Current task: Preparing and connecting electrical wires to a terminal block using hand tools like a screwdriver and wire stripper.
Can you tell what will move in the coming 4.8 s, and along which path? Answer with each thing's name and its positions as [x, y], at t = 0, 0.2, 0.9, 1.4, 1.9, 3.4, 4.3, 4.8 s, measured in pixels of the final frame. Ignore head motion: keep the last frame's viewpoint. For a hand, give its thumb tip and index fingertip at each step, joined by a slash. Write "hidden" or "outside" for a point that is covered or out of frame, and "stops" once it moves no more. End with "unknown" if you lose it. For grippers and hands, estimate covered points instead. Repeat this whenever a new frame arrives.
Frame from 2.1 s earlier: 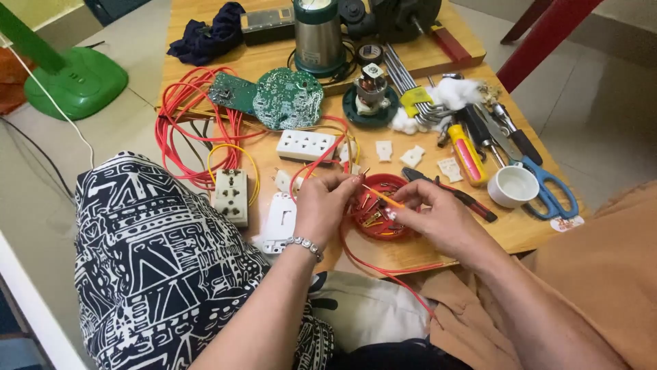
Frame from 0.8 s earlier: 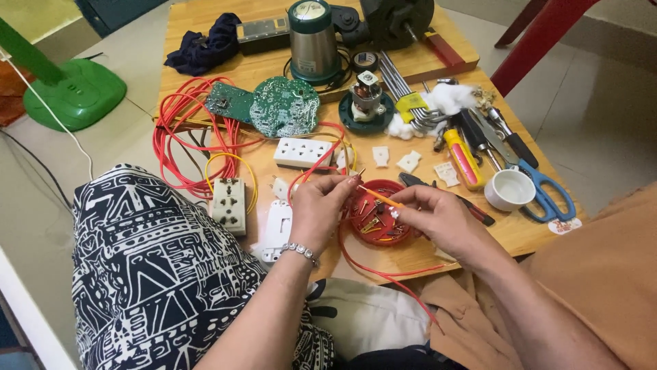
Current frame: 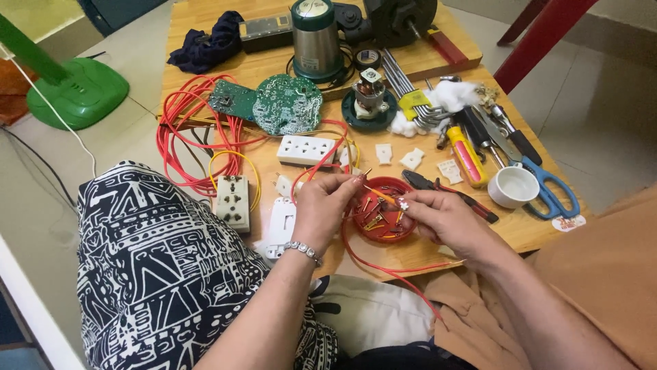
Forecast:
small orange screwdriver: [386, 197] [390, 201] [393, 204] [389, 198] [416, 182] [426, 171] [431, 184] [425, 188]
red electrical wire: [321, 162] [321, 162] [321, 162] [321, 162] [321, 162] [321, 162] [321, 162] [304, 174]
small brass plug pin: [365, 174] [367, 174] [369, 175] [370, 171] [362, 169] [394, 192] hidden hidden
left hand: [360, 184]/[361, 181] [364, 186]/[364, 180] [364, 183]/[364, 179] [362, 181]/[363, 178] [357, 175]/[360, 175] [378, 206]/[385, 196] [364, 209]/[367, 194] [365, 201]/[362, 193]
right hand: [407, 206]/[396, 208] [408, 203]/[399, 211] [406, 203]/[398, 216] [404, 206]/[393, 207] [405, 191]/[402, 189] [406, 181]/[409, 189] [418, 198]/[416, 199] [414, 203]/[417, 201]

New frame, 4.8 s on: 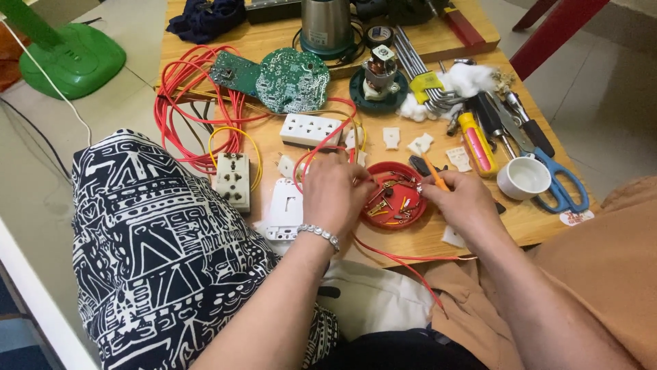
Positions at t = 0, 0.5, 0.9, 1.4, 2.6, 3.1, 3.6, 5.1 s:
small orange screwdriver: [434, 175] [403, 185] [379, 188] [379, 184] [384, 180] [394, 172] [402, 166] [396, 177]
red electrical wire: [314, 152] [311, 149] [311, 145] [311, 143] [320, 142] [319, 142] [322, 143] [329, 143]
small brass plug pin: hidden [367, 157] [352, 159] hidden hidden hidden hidden hidden
left hand: [372, 186]/[369, 177] [361, 172]/[361, 168] [350, 164]/[355, 152] [352, 163]/[358, 156] [353, 164]/[360, 156] [357, 161]/[360, 151] [359, 164]/[364, 155] [360, 186]/[361, 173]
right hand: [422, 190]/[425, 188] [404, 202]/[402, 192] [388, 201]/[378, 188] [388, 197]/[383, 190] [385, 200]/[389, 186] [392, 184]/[398, 181] [399, 182]/[403, 176] [398, 191]/[397, 185]

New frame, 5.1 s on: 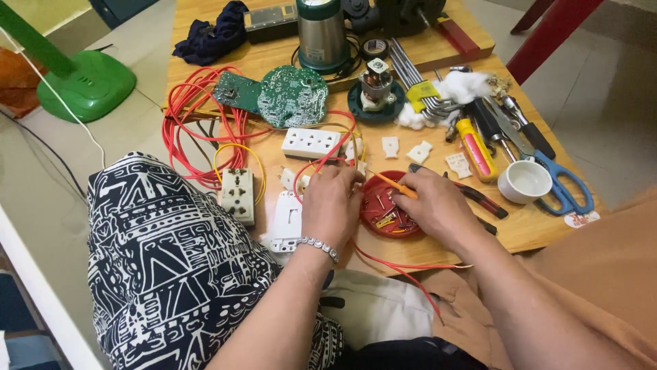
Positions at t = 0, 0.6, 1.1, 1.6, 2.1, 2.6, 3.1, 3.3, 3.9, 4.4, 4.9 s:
small orange screwdriver: [395, 185] [388, 193] [399, 180] [407, 175] [385, 176] [383, 178] stops
small brass plug pin: hidden hidden hidden hidden [357, 162] [355, 165] [363, 171] stops
left hand: [360, 195]/[361, 183] [358, 193]/[360, 186] [377, 194]/[388, 177] [384, 200]/[394, 194] [354, 165]/[351, 160] [354, 165]/[351, 163] [359, 172]/[355, 168] [360, 174]/[358, 169] [361, 177]/[358, 174] [359, 172]/[355, 171] [360, 172]/[355, 170]
right hand: [398, 199]/[397, 193] [392, 206]/[393, 195] [390, 201]/[396, 204] [398, 194]/[401, 199] [396, 190]/[385, 172] [401, 189]/[387, 175] [408, 186]/[394, 178] [408, 186]/[394, 182] [405, 194]/[395, 183] [403, 200]/[394, 196] [407, 193]/[391, 185]

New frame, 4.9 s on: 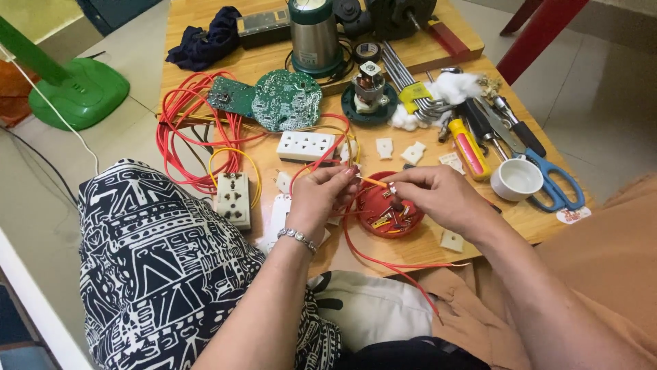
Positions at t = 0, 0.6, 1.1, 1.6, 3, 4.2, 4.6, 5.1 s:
small orange screwdriver: [377, 183] [377, 183] [379, 181] [379, 182] [405, 167] [401, 165] [410, 157] [407, 158]
small brass plug pin: [352, 172] [352, 173] [354, 173] [354, 173] [354, 168] [378, 182] [380, 170] [382, 175]
left hand: [352, 173]/[348, 171] [349, 174]/[346, 173] [351, 174]/[347, 173] [351, 173]/[348, 171] [351, 170]/[350, 168] [378, 193]/[372, 190] [373, 178]/[376, 175] [378, 183]/[369, 179]
right hand: [399, 193]/[383, 185] [398, 196]/[385, 184] [403, 188]/[391, 184] [401, 189]/[385, 179] [396, 188]/[389, 174] [390, 181]/[390, 184] [393, 169]/[391, 174] [391, 171]/[389, 176]

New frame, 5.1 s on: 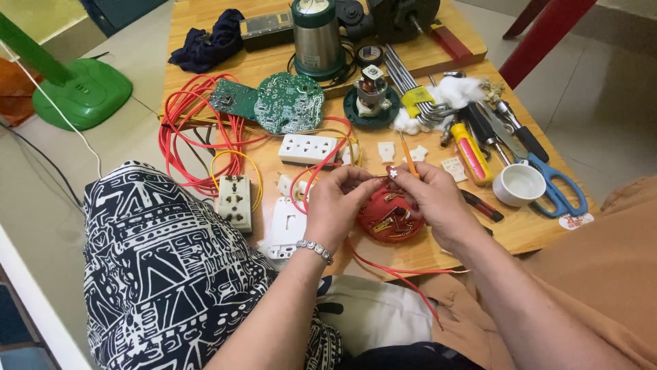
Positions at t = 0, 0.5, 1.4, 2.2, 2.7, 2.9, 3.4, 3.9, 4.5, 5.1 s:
left hand: [380, 186]/[372, 182] [379, 187]/[374, 185] [378, 185]/[375, 186] [378, 186]/[375, 187] [374, 183]/[372, 184] [375, 184]/[374, 184] [370, 200]/[368, 194] [349, 198]/[352, 194] [361, 212]/[362, 210] [362, 192]/[363, 186]

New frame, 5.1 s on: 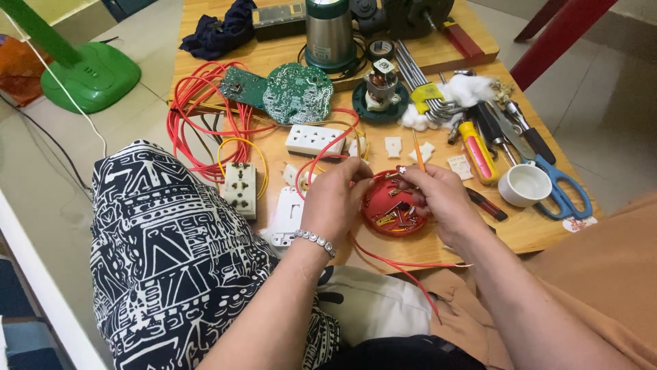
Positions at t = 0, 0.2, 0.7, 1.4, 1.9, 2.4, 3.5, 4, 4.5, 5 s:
small orange screwdriver: [419, 157] [418, 157] [418, 160] [414, 163] [411, 163] [402, 169] [384, 180] [401, 161] [418, 157] [416, 161]
small brass plug pin: [390, 175] [389, 175] [388, 177] [384, 178] [382, 182] [378, 188] [349, 163] [385, 180] [393, 175] [392, 179]
left hand: [369, 185]/[371, 179] [369, 187]/[371, 181] [369, 190]/[370, 185] [369, 191]/[370, 186] [370, 188]/[377, 186] [374, 190]/[373, 198] [342, 161]/[344, 165] [376, 185]/[376, 190] [378, 188]/[375, 179] [375, 179]/[375, 181]
right hand: [404, 174]/[401, 177] [402, 175]/[399, 177] [400, 175]/[397, 176] [397, 179]/[394, 179] [396, 180]/[394, 181] [389, 188]/[385, 184] [393, 200]/[385, 182] [391, 176]/[390, 174] [405, 168]/[405, 169] [403, 172]/[402, 173]

